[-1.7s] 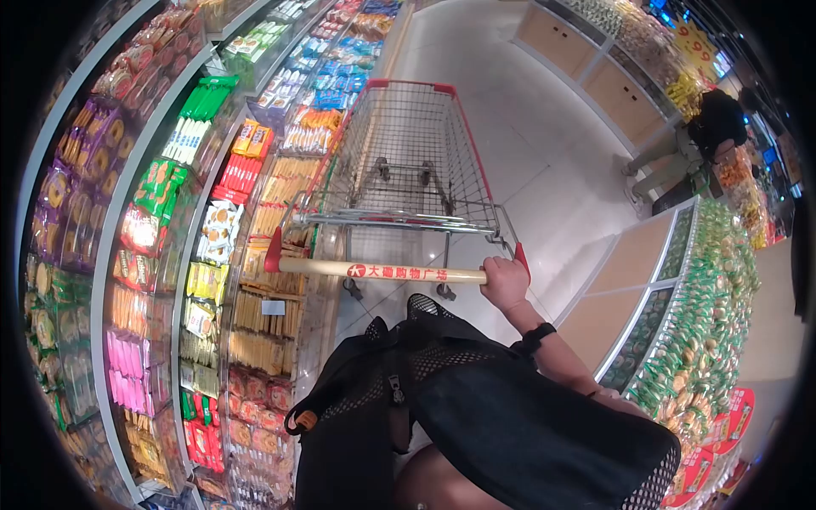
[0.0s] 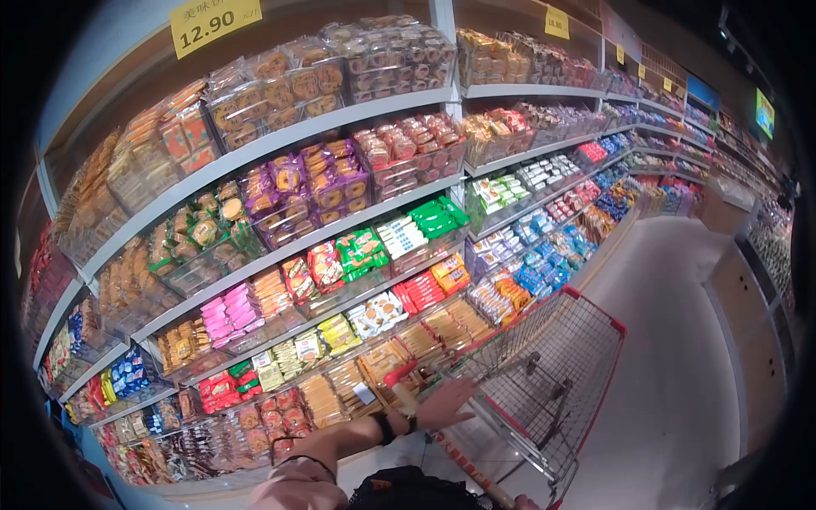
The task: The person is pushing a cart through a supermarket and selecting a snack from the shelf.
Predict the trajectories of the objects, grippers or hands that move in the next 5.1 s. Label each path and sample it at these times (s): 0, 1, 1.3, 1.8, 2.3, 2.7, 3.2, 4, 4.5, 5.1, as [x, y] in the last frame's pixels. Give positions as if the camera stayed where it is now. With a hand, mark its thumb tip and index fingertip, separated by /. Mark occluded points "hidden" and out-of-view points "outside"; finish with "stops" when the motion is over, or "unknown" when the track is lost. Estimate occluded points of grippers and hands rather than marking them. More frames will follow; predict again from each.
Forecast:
shopping cart with red trim: [535, 389] [512, 316] [545, 331] [580, 319] [620, 287] [621, 242] [627, 213] [664, 221] [614, 203] [614, 203]
left hand: [471, 418]/[474, 390] [474, 415]/[482, 391] [480, 409]/[487, 386] [537, 353]/[524, 354] [580, 312]/[568, 320] [600, 284]/[591, 292] [618, 265]/[611, 271] [647, 258]/[639, 264] unknown
right hand: [522, 501]/[530, 497] [516, 496]/[524, 494] [520, 496]/[529, 495] [583, 441]/[589, 437] [623, 394]/[630, 390] [639, 361]/[646, 356] [653, 328]/[658, 326] [681, 310]/[686, 305] unknown

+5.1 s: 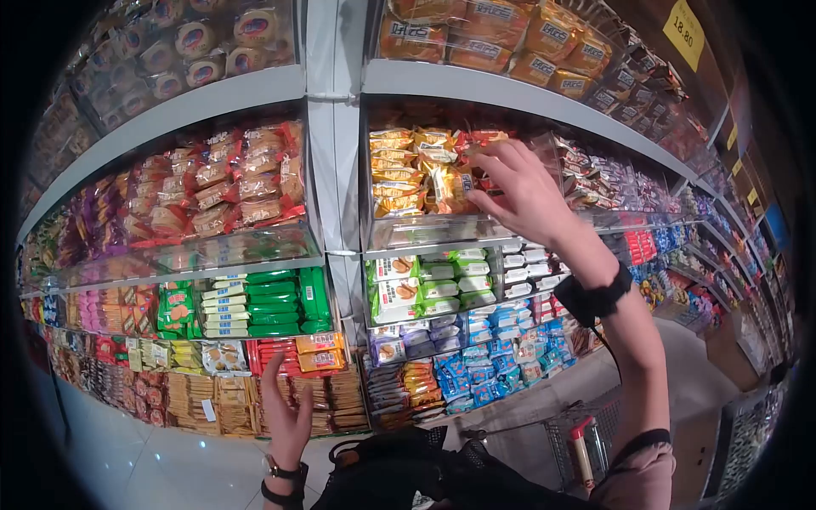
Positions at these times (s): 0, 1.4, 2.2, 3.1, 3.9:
yellow snack packet: [450, 186] [448, 164] [439, 155] stops
red snack packet: hidden hidden hidden [558, 156] [495, 145]
left hand: [310, 389]/[283, 359] [323, 449]/[291, 435] [337, 439]/[304, 423] [342, 428]/[314, 408] [343, 438]/[315, 420]
right hand: [480, 204]/[480, 163] [456, 178]/[456, 136] [514, 138]/[512, 112] [566, 166]/[566, 153] [496, 143]/[492, 132]

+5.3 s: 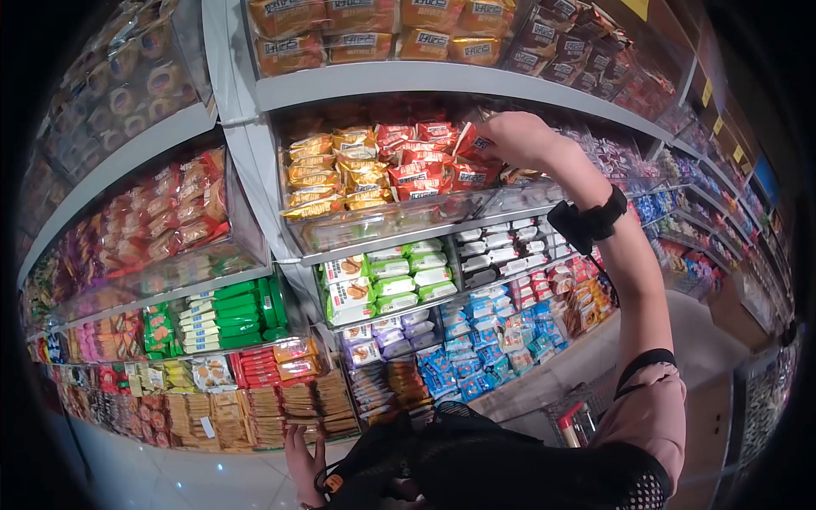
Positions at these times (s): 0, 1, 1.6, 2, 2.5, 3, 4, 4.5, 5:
shopping cart with red trim: [576, 416] [576, 416] [576, 416] [576, 416] [576, 416] [576, 416] [576, 416] [633, 433] [646, 441]
red snack packet: [472, 142] [414, 139] [415, 141] [418, 158] [418, 158] [418, 158] [418, 158] [418, 158] hidden
left hand: [320, 441]/[303, 430] [318, 449]/[302, 440] [322, 444]/[307, 434] [325, 445]/[311, 435] [332, 441]/[317, 429] [333, 442]/[319, 434] [375, 421]/[373, 408] [471, 443]/[477, 423] [586, 441]/[578, 431]
right hand: [485, 157]/[489, 144] [413, 133]/[409, 124] [419, 145]/[416, 130] [484, 134]/[459, 126] [477, 142]/[457, 137] [418, 158]/[417, 155] [594, 407]/[608, 388] [598, 478]/[596, 481] [600, 501]/outside

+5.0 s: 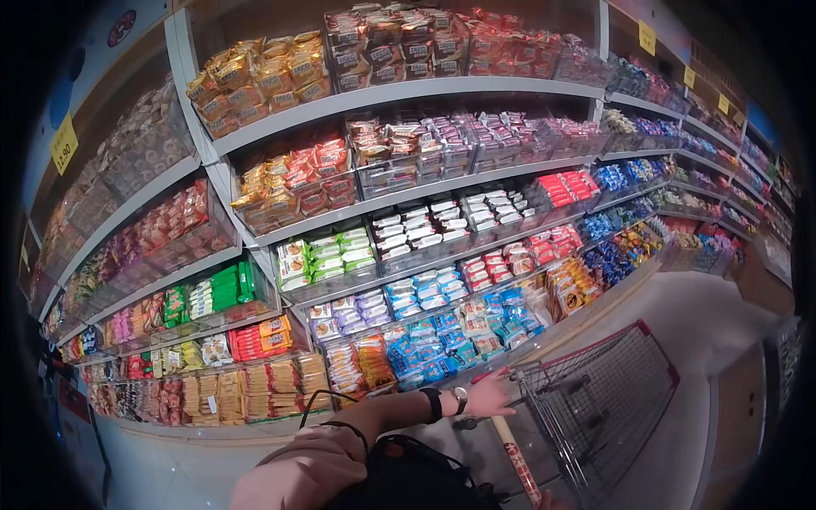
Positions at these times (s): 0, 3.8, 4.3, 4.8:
shopping cart with red trim: [593, 414] [668, 272] [697, 274] [706, 255]
left hand: [510, 408]/[501, 397] [644, 295]/[631, 301] [666, 291]/[655, 296] [679, 281]/[670, 287]
right hand: [546, 491]/[542, 508] [692, 369]/[694, 377] [711, 359]/[710, 371] [723, 333]/[722, 341]

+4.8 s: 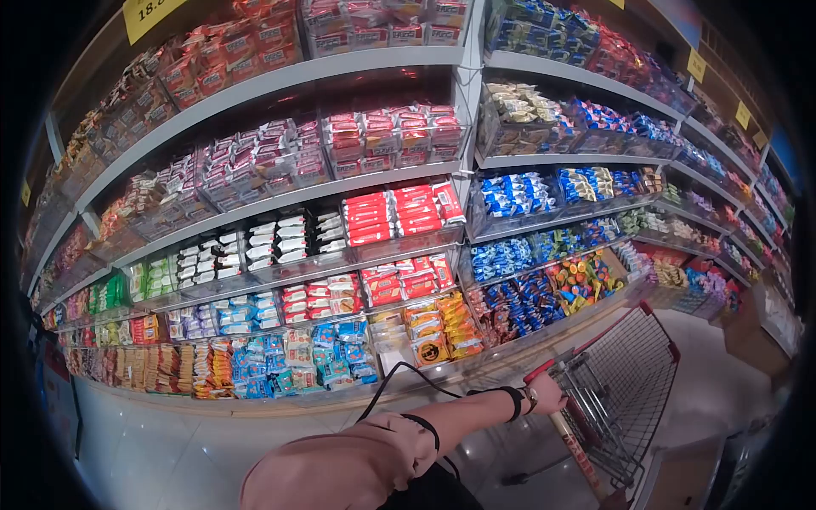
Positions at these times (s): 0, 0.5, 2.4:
shopping cart with red trim: [612, 395] [634, 358] hidden
left hand: [562, 399]/[542, 402] [587, 358]/[570, 360] unknown
right hand: [620, 487]/[619, 490] [637, 454]/[633, 464] unknown

